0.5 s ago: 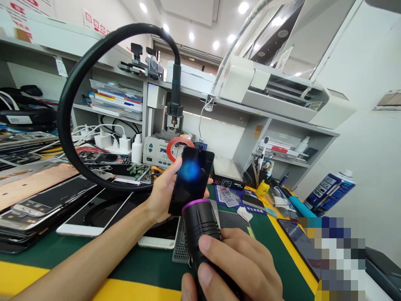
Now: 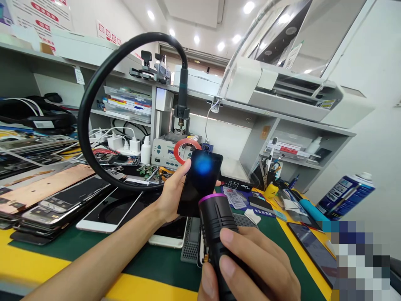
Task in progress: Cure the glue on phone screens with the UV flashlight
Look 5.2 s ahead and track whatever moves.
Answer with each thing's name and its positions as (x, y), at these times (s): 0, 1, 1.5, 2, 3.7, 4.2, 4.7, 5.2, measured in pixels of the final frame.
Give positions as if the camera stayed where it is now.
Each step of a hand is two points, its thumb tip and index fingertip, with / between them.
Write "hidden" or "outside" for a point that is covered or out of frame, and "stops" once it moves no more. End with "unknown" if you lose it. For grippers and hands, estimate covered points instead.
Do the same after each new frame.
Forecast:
black phone screen: (200, 182) (200, 184) (199, 183) (192, 176) (190, 176) (190, 175) (189, 175) (193, 178)
black UV flashlight: (222, 238) (237, 234) (232, 239) (215, 255) (285, 191) (234, 182) (219, 174) (218, 174)
left hand: (190, 159)/(218, 184) (191, 160)/(215, 181) (189, 159)/(214, 180) (178, 152)/(211, 170) (179, 153)/(210, 172) (179, 153)/(209, 169) (179, 153)/(208, 170) (181, 154)/(214, 175)
right hand: (214, 256)/(222, 265) (232, 237)/(239, 253) (232, 241)/(236, 251) (213, 271)/(218, 273) (258, 177)/(260, 184) (226, 175)/(229, 177) (212, 173)/(217, 172) unknown

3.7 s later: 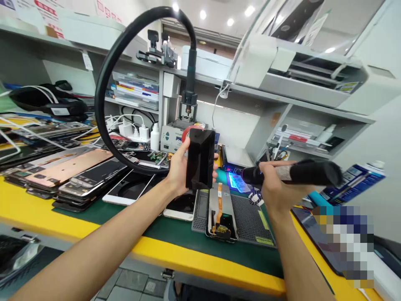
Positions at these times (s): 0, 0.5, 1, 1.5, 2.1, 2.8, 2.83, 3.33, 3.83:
black phone screen: (200, 159) (199, 159) (199, 159) (203, 162) (198, 167) (221, 206) (222, 207) (218, 211) (213, 214)
black UV flashlight: (291, 174) (240, 168) (226, 160) (225, 160) (224, 160) (223, 156) stops
left hand: (189, 137)/(218, 156) (189, 137)/(217, 153) (189, 138)/(217, 154) (192, 138)/(223, 158) (202, 147)/(224, 158) (241, 221)/(211, 228) (241, 222)/(212, 228) (245, 209)/(223, 211) (247, 205)/(224, 198)
right hand: (265, 161)/(267, 167) (232, 161)/(235, 164) (219, 159)/(223, 159) unknown

